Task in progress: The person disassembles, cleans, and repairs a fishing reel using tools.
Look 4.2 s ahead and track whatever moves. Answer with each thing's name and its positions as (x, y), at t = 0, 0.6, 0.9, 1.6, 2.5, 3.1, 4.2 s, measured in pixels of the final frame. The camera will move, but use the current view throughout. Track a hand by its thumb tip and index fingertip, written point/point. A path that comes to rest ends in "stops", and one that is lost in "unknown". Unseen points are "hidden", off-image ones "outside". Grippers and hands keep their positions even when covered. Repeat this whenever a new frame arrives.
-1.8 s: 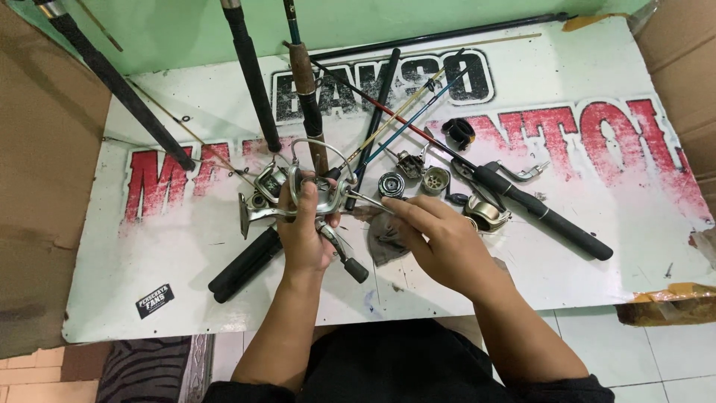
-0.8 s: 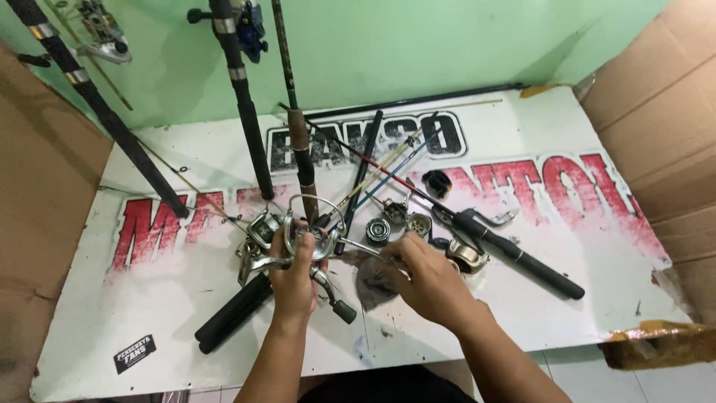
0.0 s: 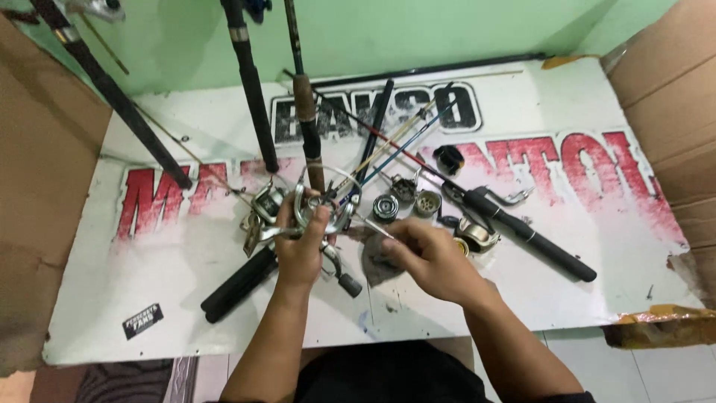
left hand: (322, 209)/(314, 195) (321, 209)/(311, 193) (320, 212)/(315, 196) (319, 212)/(309, 196) (324, 219)/(313, 200) (326, 216)/(312, 201) (308, 205)/(308, 198)
right hand: (387, 246)/(387, 239) (388, 233)/(391, 222) (382, 254)/(383, 252) (386, 237)/(387, 223) (380, 251)/(380, 242) (377, 244)/(368, 236) (388, 241)/(380, 220)

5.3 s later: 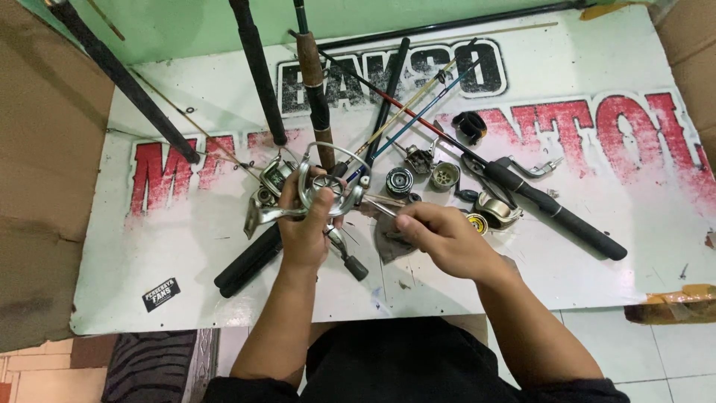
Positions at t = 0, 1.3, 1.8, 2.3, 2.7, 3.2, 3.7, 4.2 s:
small metal screwdriver: (389, 213) (414, 209) (414, 211) (405, 220) (393, 228) (391, 226) (389, 220) (383, 219)
left hand: (329, 190)/(320, 173) (309, 200)/(315, 185) (302, 190)/(321, 180) (323, 191)/(326, 170) (323, 188)/(332, 168) (330, 188)/(328, 170) (332, 186)/(328, 170) (321, 185)/(318, 171)
right hand: (402, 222)/(398, 229) (429, 224)/(420, 207) (427, 217)/(423, 206) (421, 234)/(415, 219) (404, 243)/(399, 226) (402, 239)/(399, 225) (396, 233)/(400, 219) (393, 227)/(390, 221)

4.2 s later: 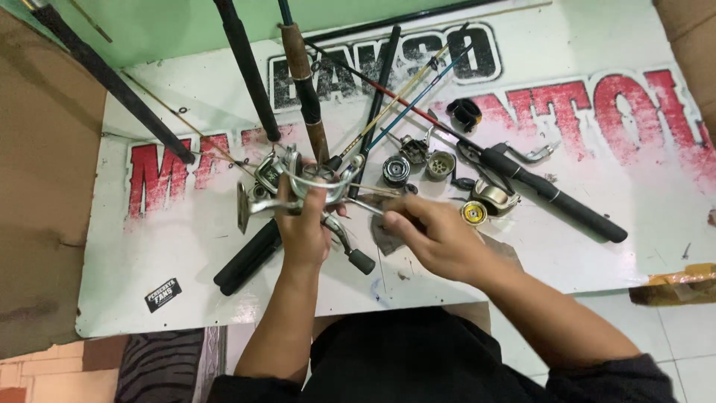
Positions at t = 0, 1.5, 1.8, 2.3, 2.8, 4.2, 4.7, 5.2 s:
small metal screwdriver: (378, 212) (389, 201) (388, 197) (387, 190) (390, 196) (388, 202) (379, 184) (377, 189)
left hand: (314, 179)/(312, 164) (314, 180)/(313, 163) (324, 185)/(317, 163) (322, 176)/(319, 158) (331, 180)/(327, 162) (337, 190)/(328, 164) (326, 176)/(319, 156) (333, 181)/(327, 157)
right hand: (388, 219)/(385, 213) (398, 218)/(397, 195) (400, 209)/(393, 207) (408, 211)/(400, 188) (397, 207)/(390, 203) (404, 202)/(392, 224) (388, 200)/(385, 179) (396, 211)/(382, 183)

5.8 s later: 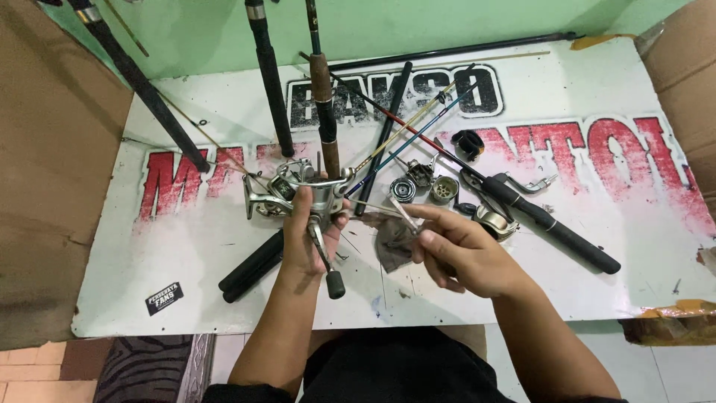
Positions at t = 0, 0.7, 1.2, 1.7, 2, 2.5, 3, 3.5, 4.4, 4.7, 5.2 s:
silver spinning reel without spool: (317, 201) (323, 205) (325, 206) (325, 206) (326, 201) (326, 201) (326, 199) (327, 200) (327, 208) (331, 209) (340, 205)
small metal screwdriver: (412, 223) (393, 226) (393, 228) (394, 227) (391, 226) (391, 220) (392, 212) (396, 210) (395, 218) (395, 210) (404, 210)
left hand: (307, 190)/(324, 179) (317, 193)/(325, 182) (319, 199)/(324, 181) (324, 196)/(323, 179) (325, 191)/(328, 177) (325, 188)/(326, 177) (327, 186)/(326, 178) (331, 186)/(332, 182) (335, 194)/(336, 188) (336, 196)/(336, 189) (345, 195)/(346, 192)
right hand: (426, 234)/(405, 210) (408, 231)/(390, 225) (412, 229)/(389, 236) (413, 226)/(390, 237) (411, 226)/(395, 245) (400, 238)/(401, 220) (401, 224)/(396, 220) (399, 223)/(404, 211) (406, 234)/(399, 218) (413, 226)/(406, 206) (418, 216)/(422, 215)

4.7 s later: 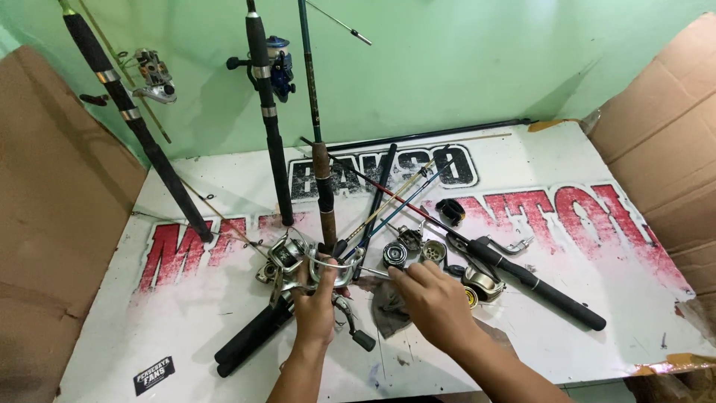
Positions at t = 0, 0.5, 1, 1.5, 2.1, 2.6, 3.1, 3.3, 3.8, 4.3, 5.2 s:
silver spinning reel without spool: (326, 276) (334, 273) (334, 275) (337, 276) (338, 277) stops
small metal screwdriver: (384, 274) (391, 274) (387, 275) (385, 272) (381, 271) (402, 273) (399, 277) (404, 275) (401, 275) (401, 275) (398, 281)
left hand: (331, 264)/(330, 258) (338, 263)/(339, 260) (338, 263)/(337, 260) (342, 265)/(339, 259) (341, 265)/(338, 259) (350, 266)/(343, 260) (349, 268)/(344, 260) (336, 267)/(337, 260) (344, 270)/(349, 259) (346, 272)/(351, 266) (352, 274)/(341, 259)
right hand: (401, 288)/(393, 270) (404, 280)/(408, 278) (397, 288)/(395, 275) (390, 285)/(390, 272) (385, 283)/(385, 270) (383, 270)/(381, 273) (380, 277)/(381, 273) (386, 275)/(387, 271) (387, 279)/(385, 272) (384, 279)/(382, 274) (381, 275)/(385, 266)

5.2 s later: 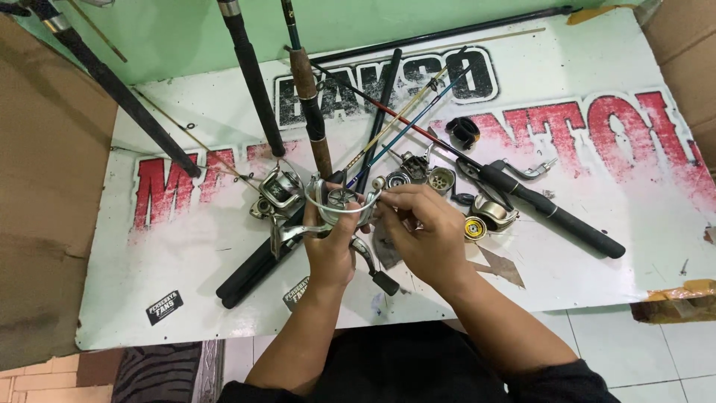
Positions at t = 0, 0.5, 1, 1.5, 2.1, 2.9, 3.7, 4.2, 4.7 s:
silver spinning reel without spool: (338, 213) (343, 213) (347, 218) (348, 215) (347, 217) (354, 205) (354, 203) stops
small metal screwdriver: (403, 215) (412, 207) (414, 212) (412, 215) (415, 215) (421, 202) stops
left hand: (351, 206)/(339, 188) (363, 209)/(344, 193) (365, 213)/(343, 195) (366, 211)/(346, 196) (366, 212)/(344, 195) (372, 200)/(351, 182) stops
right hand: (383, 208)/(387, 198) (389, 207)/(390, 203) (390, 210)/(390, 209) (387, 213)/(388, 208) (391, 211)/(391, 208) (398, 196)/(397, 192) (399, 191)/(396, 196) (401, 191)/(395, 192) (394, 196)/(394, 188)

